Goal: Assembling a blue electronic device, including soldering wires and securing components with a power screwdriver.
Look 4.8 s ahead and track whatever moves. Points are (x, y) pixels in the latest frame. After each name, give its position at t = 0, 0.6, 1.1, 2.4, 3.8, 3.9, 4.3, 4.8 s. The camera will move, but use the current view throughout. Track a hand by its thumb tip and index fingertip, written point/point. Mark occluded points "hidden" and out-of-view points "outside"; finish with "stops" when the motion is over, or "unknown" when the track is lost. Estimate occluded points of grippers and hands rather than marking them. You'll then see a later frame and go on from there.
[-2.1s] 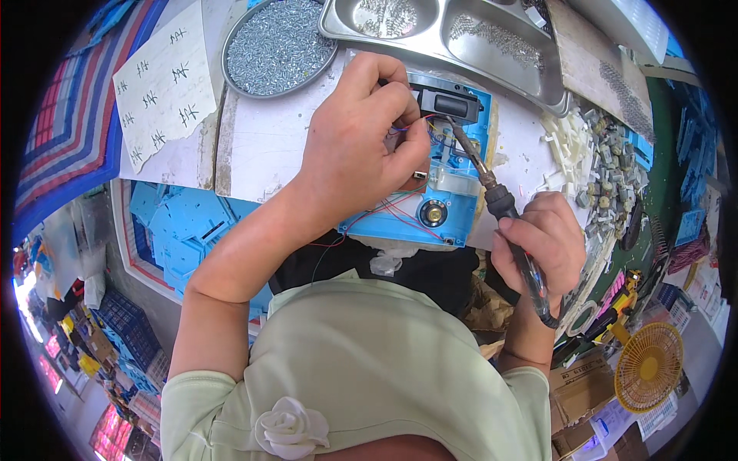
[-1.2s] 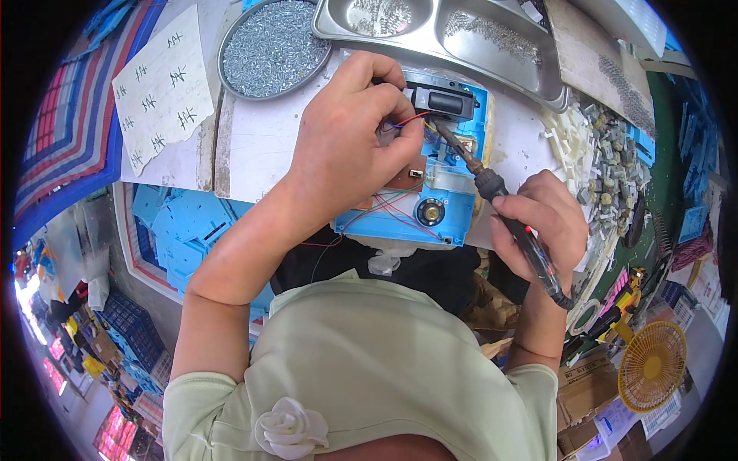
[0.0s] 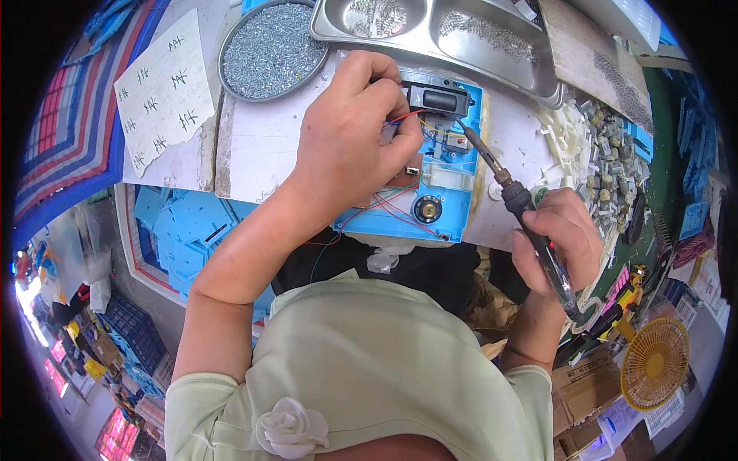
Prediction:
black soldering iron: (526, 217) (561, 222) (555, 208) (536, 253) (530, 251) (527, 250) (522, 250) (519, 246)
left hand: (406, 119)/(395, 114) (431, 168)/(435, 149) (432, 169)/(446, 160) (410, 188)/(424, 181) (412, 194)/(419, 187) stops
right hand: (513, 224)/(530, 213) (545, 231)/(569, 220) (533, 222)/(558, 198) (532, 270)/(542, 242) (522, 267)/(531, 241) (519, 267)/(526, 240) (513, 263)/(520, 238) (511, 257)/(516, 234)

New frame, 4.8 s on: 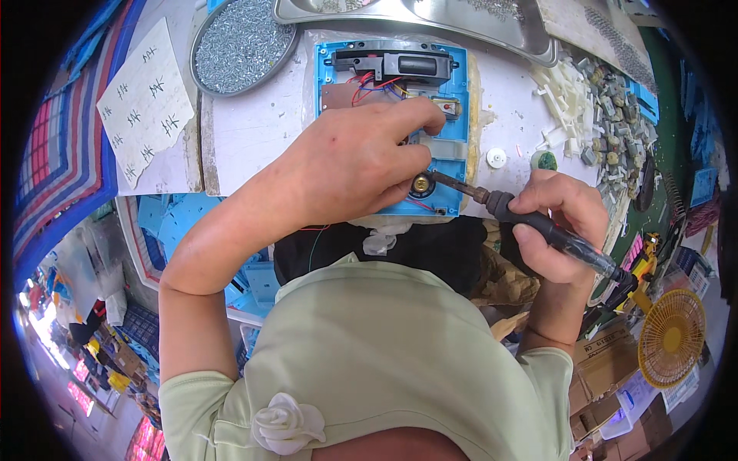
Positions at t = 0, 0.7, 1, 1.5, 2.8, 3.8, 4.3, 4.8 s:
black soldering iron: (522, 217) (581, 228) (665, 262) (672, 245) hidden hidden hidden hidden
left hand: (401, 170)/(406, 163) (400, 169)/(401, 162) (384, 169)/(401, 154) (375, 166)/(399, 149) (415, 141)/(431, 112) (401, 127)/(423, 104) (414, 102)/(420, 75) (416, 74)/(444, 20)
right hand: (515, 229)/(518, 203) (586, 248)/(592, 213) (666, 289)/(668, 276) (679, 243)/(675, 238) (458, 116)/(472, 113) (691, 114)/(697, 122) unknown

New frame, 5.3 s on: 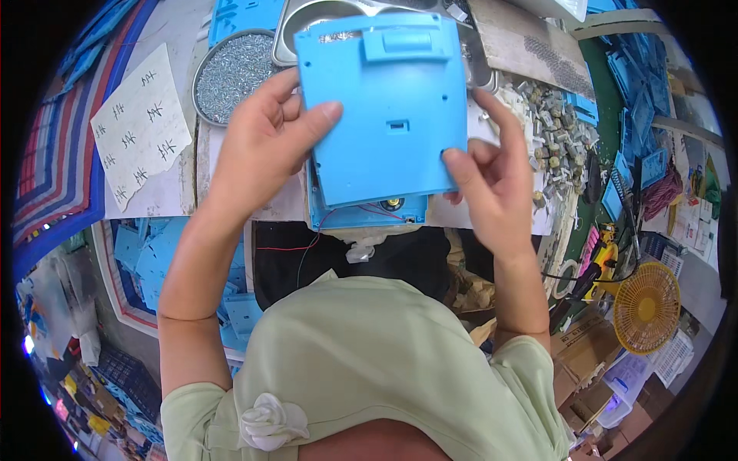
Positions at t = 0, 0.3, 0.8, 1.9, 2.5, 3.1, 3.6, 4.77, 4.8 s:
blue plastic back cover: (383, 111) (384, 150) (371, 149) (352, 154) (355, 145) stops
small silver screws: hidden hidden hidden hidden hidden (341, 28) (419, 86) (442, 137) (443, 138)
left hand: (338, 102)/(328, 67) (346, 142)/(335, 83) (335, 148)/(325, 97) (327, 216)/(308, 120) (250, 87)/(244, 90) (313, 109)/(301, 111) (317, 126)/(290, 123) (399, 79)/(399, 77) (398, 79)/(397, 77)
right hand: (448, 150)/(471, 97) (421, 185)/(447, 134) (418, 189)/(432, 137) (414, 192)/(419, 138) (304, 82)/(304, 68) (342, 37)/(347, 32) (429, 90)/(431, 82) (441, 140)/(439, 137) (443, 140)/(439, 137)

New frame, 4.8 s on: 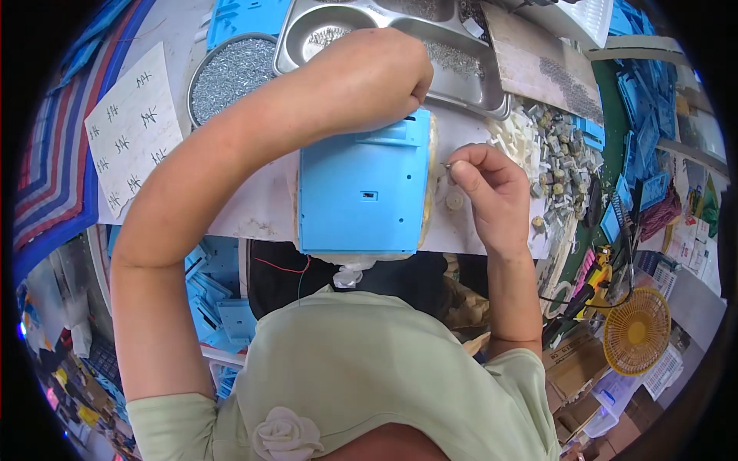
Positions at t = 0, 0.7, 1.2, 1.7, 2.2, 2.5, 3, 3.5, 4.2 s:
gray power screwdriver: hidden hidden hidden hidden hidden hidden hidden (606, 220) (570, 275)
small silver screws: (449, 166) (409, 180) (399, 221) (410, 218) hidden hidden hidden hidden hidden
small silver screws: hidden hidden hidden hidden (386, 236) (402, 223) (361, 195) (391, 206) (397, 215)
left hand: (405, 98)/(404, 96) (268, 81)/(267, 70) (238, 82)/(229, 78) (233, 62)/(224, 65) (369, 227)/(356, 227) (387, 234)/(396, 225) (353, 206)/(356, 200) (374, 212)/(380, 206) (374, 216)/(375, 211)
right hand: (448, 169)/(444, 164) (420, 185)/(428, 175) (402, 224)/(410, 216) (406, 227)/(417, 216) (398, 235)/(412, 218) (384, 232)/(390, 210) (596, 39)/(608, 6) (590, 229)/(586, 131) (532, 322)/(532, 227)

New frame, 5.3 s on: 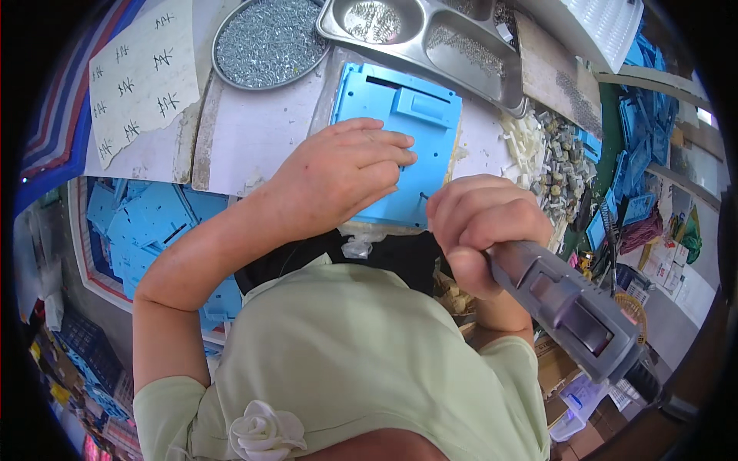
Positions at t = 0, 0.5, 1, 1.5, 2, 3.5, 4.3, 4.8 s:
gray power screwdriver: (548, 288) (600, 186) (598, 69) (602, 187) outside outside (485, 75) (418, 168)
left hand: (386, 186)/(396, 172) (384, 191)/(393, 178) (388, 189)/(395, 176) (373, 175)/(374, 162) (351, 163)/(334, 160) (329, 141)/(322, 131) (338, 138)/(327, 123) (276, 43)/(269, 44)
right hand: (437, 254)/(471, 241) (526, 168)/(546, 159) (528, 53)/(515, 41) (597, 276)/(573, 164) outside (364, 11)/outside (539, 174)/(452, 36) (330, 204)/(361, 132)

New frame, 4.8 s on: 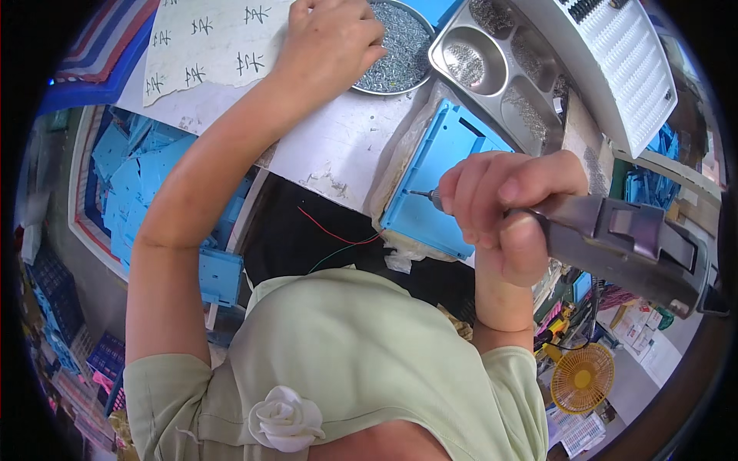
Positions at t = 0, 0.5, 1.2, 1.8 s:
gray power screwdriver: (571, 233) (548, 242) (552, 311) (615, 309)
left hand: (378, 49)/(370, 47) (383, 77)/(375, 67) (376, 205)/(409, 175) (436, 209)/(469, 190)
right hand: (506, 235)/(514, 187) (419, 213)/(450, 190) (499, 325)/(503, 266) (600, 294)/(610, 273)

